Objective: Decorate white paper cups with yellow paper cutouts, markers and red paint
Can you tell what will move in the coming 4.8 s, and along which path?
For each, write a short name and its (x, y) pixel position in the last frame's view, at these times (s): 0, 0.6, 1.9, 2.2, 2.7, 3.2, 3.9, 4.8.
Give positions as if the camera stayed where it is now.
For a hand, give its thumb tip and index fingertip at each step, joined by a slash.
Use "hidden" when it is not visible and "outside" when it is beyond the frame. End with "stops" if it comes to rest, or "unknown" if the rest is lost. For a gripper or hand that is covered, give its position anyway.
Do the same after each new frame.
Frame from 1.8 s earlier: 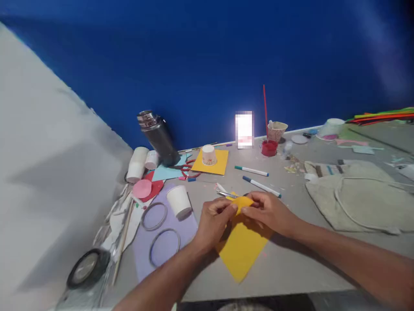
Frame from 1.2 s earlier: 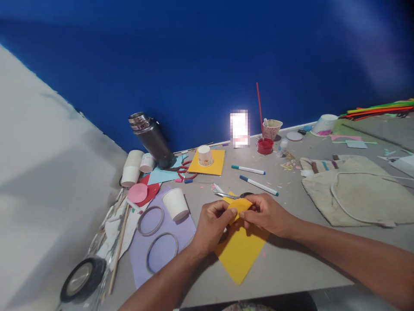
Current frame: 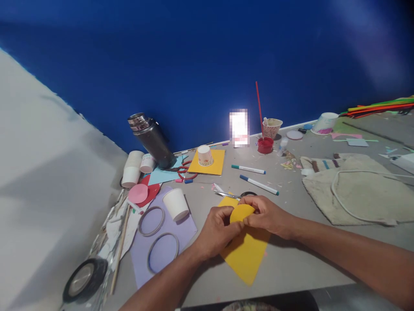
yellow paper circle: (241, 213) (241, 214) (221, 193) (211, 187) (202, 183) (209, 188) stops
black-handled scissors: (238, 196) (238, 196) (244, 200) (242, 195) (234, 206) (233, 216) (235, 216) (236, 219)
left hand: (247, 223)/(238, 229) (245, 223)/(236, 229) (219, 196)/(217, 203) (210, 188)/(208, 196) (201, 186)/(203, 190) (207, 190)/(211, 190) stops
right hand: (246, 226)/(243, 216) (242, 224)/(240, 215) (248, 203)/(251, 201) (248, 199)/(250, 199) (237, 213)/(244, 216) (234, 231)/(247, 229) (234, 227)/(253, 230) (234, 232)/(255, 231)

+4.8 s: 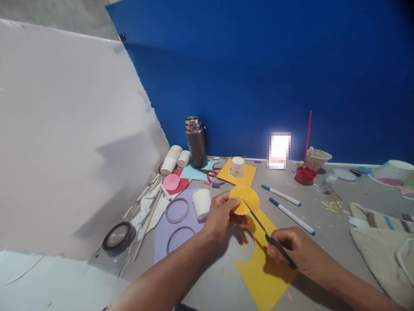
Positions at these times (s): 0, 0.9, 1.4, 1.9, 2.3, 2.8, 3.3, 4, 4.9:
yellow paper circle: (245, 200) (239, 196) (240, 194) (255, 204) (274, 214) (267, 215) (268, 215) (274, 229) (268, 219)
black-handled scissors: (269, 238) (273, 220) (271, 225) (295, 239) stops
left hand: (243, 200)/(246, 202) (242, 192)/(240, 200) (246, 199)/(241, 198) (255, 211)/(252, 202) (278, 221)/(265, 210) (279, 223)/(270, 218) (280, 221)/(271, 216) (284, 223)/(273, 222) (272, 208)/(263, 212)
right hand: (259, 252)/(281, 262) (274, 230)/(281, 235) (282, 233)/(281, 230) (276, 214)/(283, 223) (286, 212)/(288, 218) (280, 213)/(283, 226) (272, 225)/(279, 231) (277, 223)/(286, 233) (283, 216)/(285, 222)

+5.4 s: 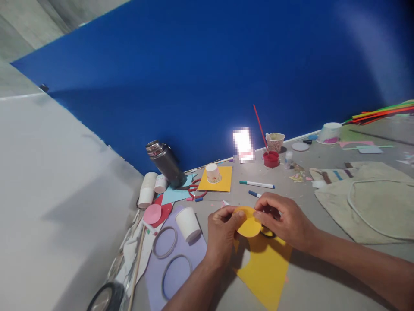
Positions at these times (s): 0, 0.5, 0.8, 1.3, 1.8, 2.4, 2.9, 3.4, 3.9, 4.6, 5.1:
yellow paper circle: (248, 222) (248, 222) (249, 223) (254, 223) (253, 223) (245, 221) (243, 221) (239, 220) (237, 226) (240, 233) (233, 236)
white and blue glue stick: (289, 159) (289, 159) (289, 159) (289, 159) (289, 159) (289, 159) (289, 159) (289, 159) (283, 159) (275, 159) (258, 195)
clear glue stick cap: hidden hidden hidden hidden hidden hidden hidden hidden hidden (287, 153) (267, 192)
left hand: (247, 211)/(245, 215) (248, 211)/(246, 213) (248, 212)/(246, 215) (252, 217)/(250, 213) (253, 217)/(248, 215) (246, 212)/(243, 214) (247, 215)/(243, 213) (246, 215)/(243, 218) (242, 219)/(236, 217) (241, 227)/(238, 223) (238, 229)/(234, 225)
right hand: (254, 211)/(258, 216) (256, 211)/(261, 219) (257, 211)/(260, 218) (258, 209)/(261, 217) (257, 211)/(260, 219) (253, 233)/(244, 225) (251, 233)/(242, 228) (250, 241)/(242, 237) unknown

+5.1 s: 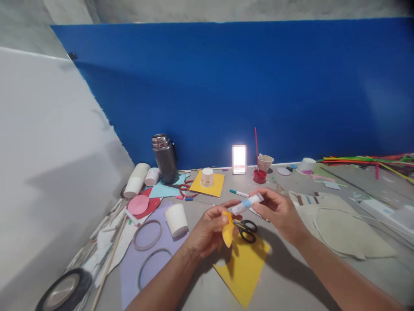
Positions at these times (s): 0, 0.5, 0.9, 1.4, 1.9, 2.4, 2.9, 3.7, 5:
yellow paper circle: (228, 229) (235, 226) (238, 229) (239, 233) (246, 284) (246, 299) (241, 272) (237, 289) (241, 265)
white and blue glue stick: (246, 204) (241, 206) (241, 209) (243, 211) (245, 227) (247, 235) (241, 220) (242, 227) (248, 219)
clear glue stick cap: (259, 198) (253, 204) (253, 209) (256, 211) (248, 220) (251, 226) (270, 206) hidden hidden
left hand: (234, 223)/(229, 220) (235, 216)/(231, 218) (239, 218)/(235, 221) (239, 222)/(236, 223) (257, 273)/(251, 266) (259, 291)/(256, 281) (251, 264)/(248, 259) (245, 277)/(245, 270) (248, 252)/(244, 247)
right hand: (251, 203)/(250, 197) (247, 206)/(249, 204) (254, 210)/(250, 208) (260, 213)/(255, 211) (246, 223)/(235, 221) (264, 207)/(262, 214) (268, 207)/(271, 206) (242, 230)/(237, 231) (250, 211)/(240, 201)

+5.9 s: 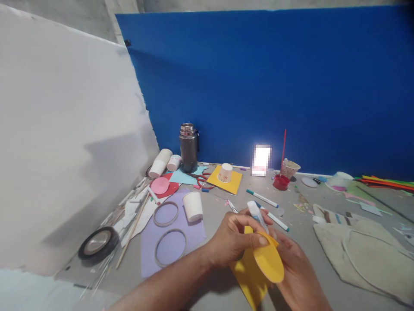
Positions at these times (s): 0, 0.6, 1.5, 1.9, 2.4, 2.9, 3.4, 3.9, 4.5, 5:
yellow paper circle: (268, 258) (256, 241) (261, 233) (264, 247) (254, 246) (262, 242) (260, 243) (260, 239) (262, 235) (264, 236)
white and blue glue stick: (258, 217) (274, 212) (283, 232) (293, 239) (311, 238) (291, 255) (292, 248) (283, 240) (284, 232) (316, 224)
left hand: (275, 246)/(268, 241) (263, 231)/(258, 229) (261, 221)/(255, 221) (267, 236)/(264, 236) (263, 236)/(257, 236) (264, 231)/(258, 228) (266, 232)/(261, 227) (266, 227)/(264, 224) (266, 224)/(264, 222) (265, 222)/(259, 221)
right hand: (266, 234)/(255, 227) (281, 224)/(272, 219) (291, 239)/(284, 229) (298, 245)/(290, 235) (313, 245)/(306, 233) (300, 262)/(287, 248) (301, 255)/(288, 242) (291, 248)/(280, 234) (286, 234)/(282, 226) (321, 224)/(313, 219)

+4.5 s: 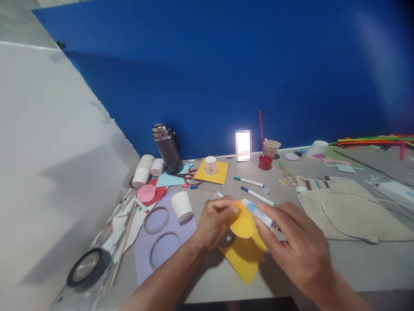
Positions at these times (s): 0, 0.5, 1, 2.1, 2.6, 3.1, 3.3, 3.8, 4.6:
yellow paper circle: (242, 220) (244, 221) (241, 213) (238, 210) stops
white and blue glue stick: (258, 213) (289, 198) (277, 224) (257, 196) (258, 184) (245, 201) stops
left hand: (243, 209)/(244, 207) (242, 208)/(240, 208) (242, 204)/(235, 197) (233, 197)/(232, 213) (233, 199)/(235, 211) (233, 199)/(239, 205) (234, 201)/(239, 206) (233, 199)/(240, 201) (235, 204)/(240, 201)
right hand: (261, 215)/(256, 209) (292, 198)/(287, 194) (264, 205)/(266, 211) (253, 190)/(255, 190) (250, 184)/(257, 186) (242, 201)/(239, 197) (243, 202)/(239, 197) (245, 202)/(240, 198) (244, 205)/(242, 200)

